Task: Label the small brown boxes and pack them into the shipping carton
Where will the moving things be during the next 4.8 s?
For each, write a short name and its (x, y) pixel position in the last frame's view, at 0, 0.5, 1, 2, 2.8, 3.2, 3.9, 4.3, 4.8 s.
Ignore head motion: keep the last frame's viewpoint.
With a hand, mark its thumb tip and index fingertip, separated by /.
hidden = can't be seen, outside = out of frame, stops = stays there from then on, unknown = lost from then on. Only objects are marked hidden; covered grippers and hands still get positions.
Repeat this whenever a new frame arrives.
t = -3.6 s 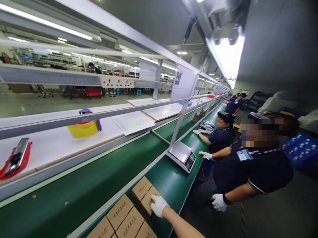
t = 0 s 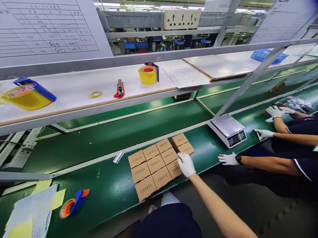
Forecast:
sheet of silver labels: (118, 157) (118, 157) (118, 157) (118, 164) (119, 185) (122, 191) (119, 203) (120, 202) (117, 196)
small brown box: (186, 149) (181, 150) stops
right hand: (178, 160)/(176, 156) (177, 141)/(179, 136) (175, 142)/(177, 137) (147, 179)/(152, 172) (125, 180)/(126, 167) (126, 189)/(123, 184) (123, 193)/(124, 194) (124, 190)/(128, 189) (127, 183)/(126, 183)

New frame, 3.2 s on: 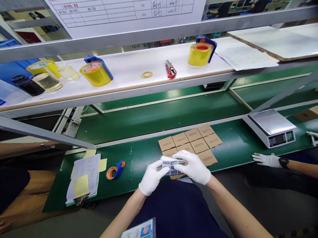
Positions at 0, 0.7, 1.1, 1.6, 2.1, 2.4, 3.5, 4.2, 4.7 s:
sheet of silver labels: (172, 166) (170, 175) (170, 175) (166, 169) (164, 171) (163, 169) (161, 164) (154, 166) (154, 166)
small silver label: hidden hidden hidden hidden (167, 149) (166, 147) (173, 129) (165, 132) (164, 133)
left hand: (170, 168)/(173, 161) (167, 169)/(168, 168) (166, 167)/(167, 168) (162, 163)/(163, 164) (163, 162)/(165, 165) (162, 162)/(166, 165) (159, 160)/(162, 160) (151, 163)/(154, 164) (151, 163)/(153, 163)
right hand: (176, 165)/(173, 161) (173, 168)/(174, 169) (173, 165)/(175, 165) (176, 160)/(174, 160) (172, 161)/(167, 150) (169, 162)/(166, 149) (172, 139)/(173, 132) (169, 138)/(165, 131) (168, 139)/(164, 131)

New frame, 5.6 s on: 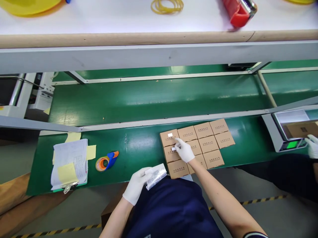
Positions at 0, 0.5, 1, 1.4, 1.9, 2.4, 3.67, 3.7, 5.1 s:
sheet of silver labels: (156, 176) (154, 177) (154, 178) (154, 181) (153, 184) (154, 184) (195, 193) (196, 193) (197, 184)
left hand: (153, 173)/(155, 169) (151, 174)/(153, 170) (151, 176)/(153, 171) (152, 180)/(153, 174) (151, 183)/(152, 176) (151, 182)/(153, 175) (191, 186)/(190, 183) (191, 186)/(190, 184) (191, 172)/(191, 172)
right hand: (177, 147)/(175, 140) (176, 147)/(173, 140) (188, 150)/(187, 150) (180, 164)/(181, 168) (180, 165)/(180, 168) (178, 165)/(180, 166) (199, 184)/(198, 184) (200, 183)/(200, 184) (207, 177)/(215, 169)

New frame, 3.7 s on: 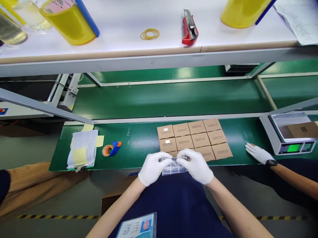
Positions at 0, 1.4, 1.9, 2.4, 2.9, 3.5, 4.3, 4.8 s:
sheet of silver labels: (174, 167) (174, 157) (173, 155) (174, 156) (174, 150) (167, 150) (165, 150) (165, 153)
small silver label: hidden (181, 140) (178, 136) (178, 133) (190, 119) (181, 116) (181, 127) (181, 127)
small silver label: hidden hidden hidden (172, 137) (186, 124) hidden hidden (184, 138)
small silver label: hidden hidden hidden hidden (185, 131) (180, 127) hidden hidden
left hand: (171, 160)/(171, 160) (172, 150)/(174, 153) (172, 148)/(174, 151) (176, 152)/(179, 152) (173, 148)/(175, 148) (164, 147)/(166, 148) (163, 147)/(165, 147) (163, 152)/(165, 150)
right hand: (178, 159)/(179, 161) (183, 152)/(183, 140) (182, 149)/(180, 136) (179, 149)/(181, 134) (189, 130)/(190, 121) (183, 124)/(182, 117) (185, 124)/(189, 115) (187, 136)/(186, 130)

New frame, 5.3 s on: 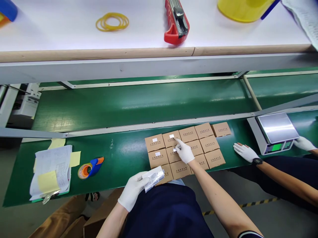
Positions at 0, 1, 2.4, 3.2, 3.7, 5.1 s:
sheet of silver labels: (154, 178) (155, 186) (163, 193) (207, 190) (222, 188) (211, 180)
left hand: (151, 177)/(154, 172) (153, 185)/(156, 178) (161, 193)/(163, 186) (205, 187)/(200, 177) (216, 179)/(215, 180) (207, 172)/(204, 172)
right hand: (178, 148)/(175, 139) (183, 165)/(184, 168) (187, 180)/(185, 180) (213, 186)/(209, 181) (223, 178)/(226, 180) (216, 170)/(212, 156)

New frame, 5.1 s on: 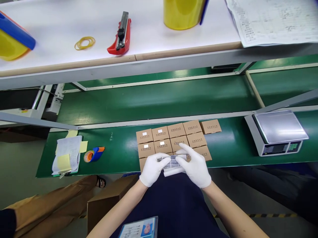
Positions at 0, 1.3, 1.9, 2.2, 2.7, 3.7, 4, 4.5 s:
sheet of silver labels: (174, 165) (170, 156) (162, 154) (162, 154) (161, 156) (160, 160) (160, 160) (159, 162)
small silver label: (177, 143) (183, 124) (176, 116) (176, 117) (175, 127) stops
small silver label: hidden (179, 127) hidden hidden hidden (178, 140) stops
small silver label: hidden (178, 135) (175, 126) (174, 126) hidden hidden hidden (184, 153)
left hand: (171, 158)/(171, 159) (166, 154)/(169, 151) (158, 151)/(161, 151) (158, 151)/(161, 151) (157, 152)/(160, 152) (157, 158)/(160, 157) (156, 158)/(160, 158) (156, 160)/(159, 158)
right hand: (179, 157)/(179, 146) (182, 134)/(184, 125) (178, 124)/(177, 117) (178, 124)/(176, 117) (185, 125)/(188, 119) (181, 138)/(179, 132) (179, 138)/(177, 130) (188, 151)/(187, 154)

